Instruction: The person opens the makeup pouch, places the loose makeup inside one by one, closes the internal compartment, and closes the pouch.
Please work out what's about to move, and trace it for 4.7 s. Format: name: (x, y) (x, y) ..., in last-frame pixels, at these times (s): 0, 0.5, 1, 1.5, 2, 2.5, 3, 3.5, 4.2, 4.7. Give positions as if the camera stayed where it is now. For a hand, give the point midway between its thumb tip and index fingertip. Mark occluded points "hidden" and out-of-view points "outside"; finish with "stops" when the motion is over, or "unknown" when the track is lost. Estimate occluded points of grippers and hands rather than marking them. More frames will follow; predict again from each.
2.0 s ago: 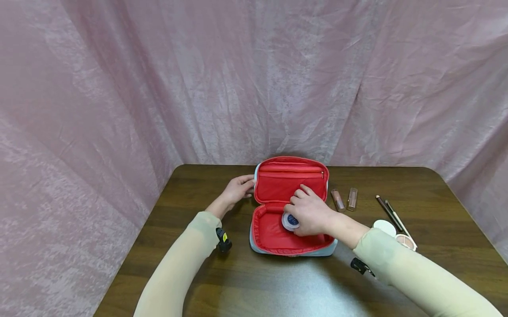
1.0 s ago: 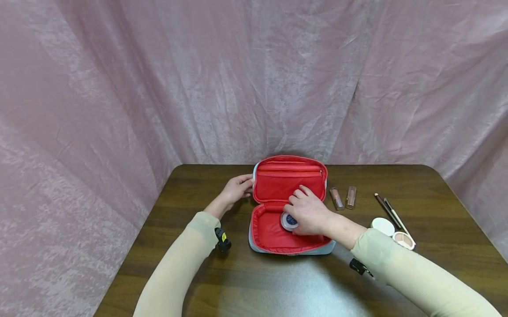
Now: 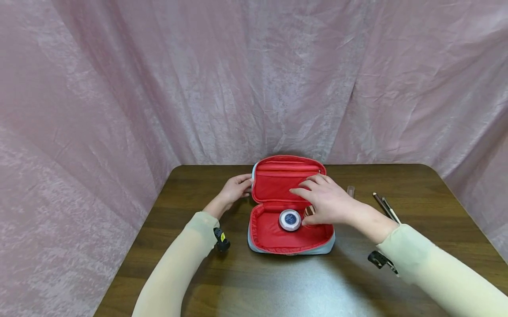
round white powder container: (380, 227) (380, 227) (380, 227) (380, 227) (380, 226) (380, 227) (379, 227) (380, 227) (376, 218) (356, 206)
right hand: (294, 207) (319, 202) (349, 203) (368, 215) (372, 229) (372, 228) (374, 229) (374, 229) (371, 218) (350, 207)

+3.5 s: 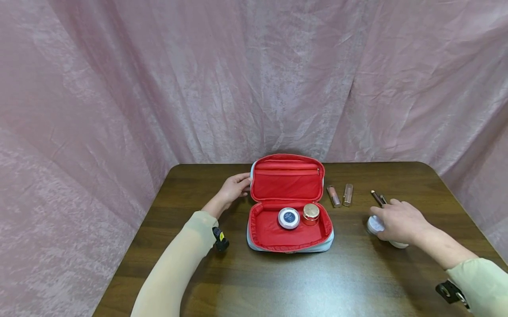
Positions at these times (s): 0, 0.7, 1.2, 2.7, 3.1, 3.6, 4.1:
round white powder container: (378, 225) (374, 215) (354, 203) (310, 231) stops
right hand: (372, 227) (369, 216) (349, 204) (306, 226) (305, 230) stops

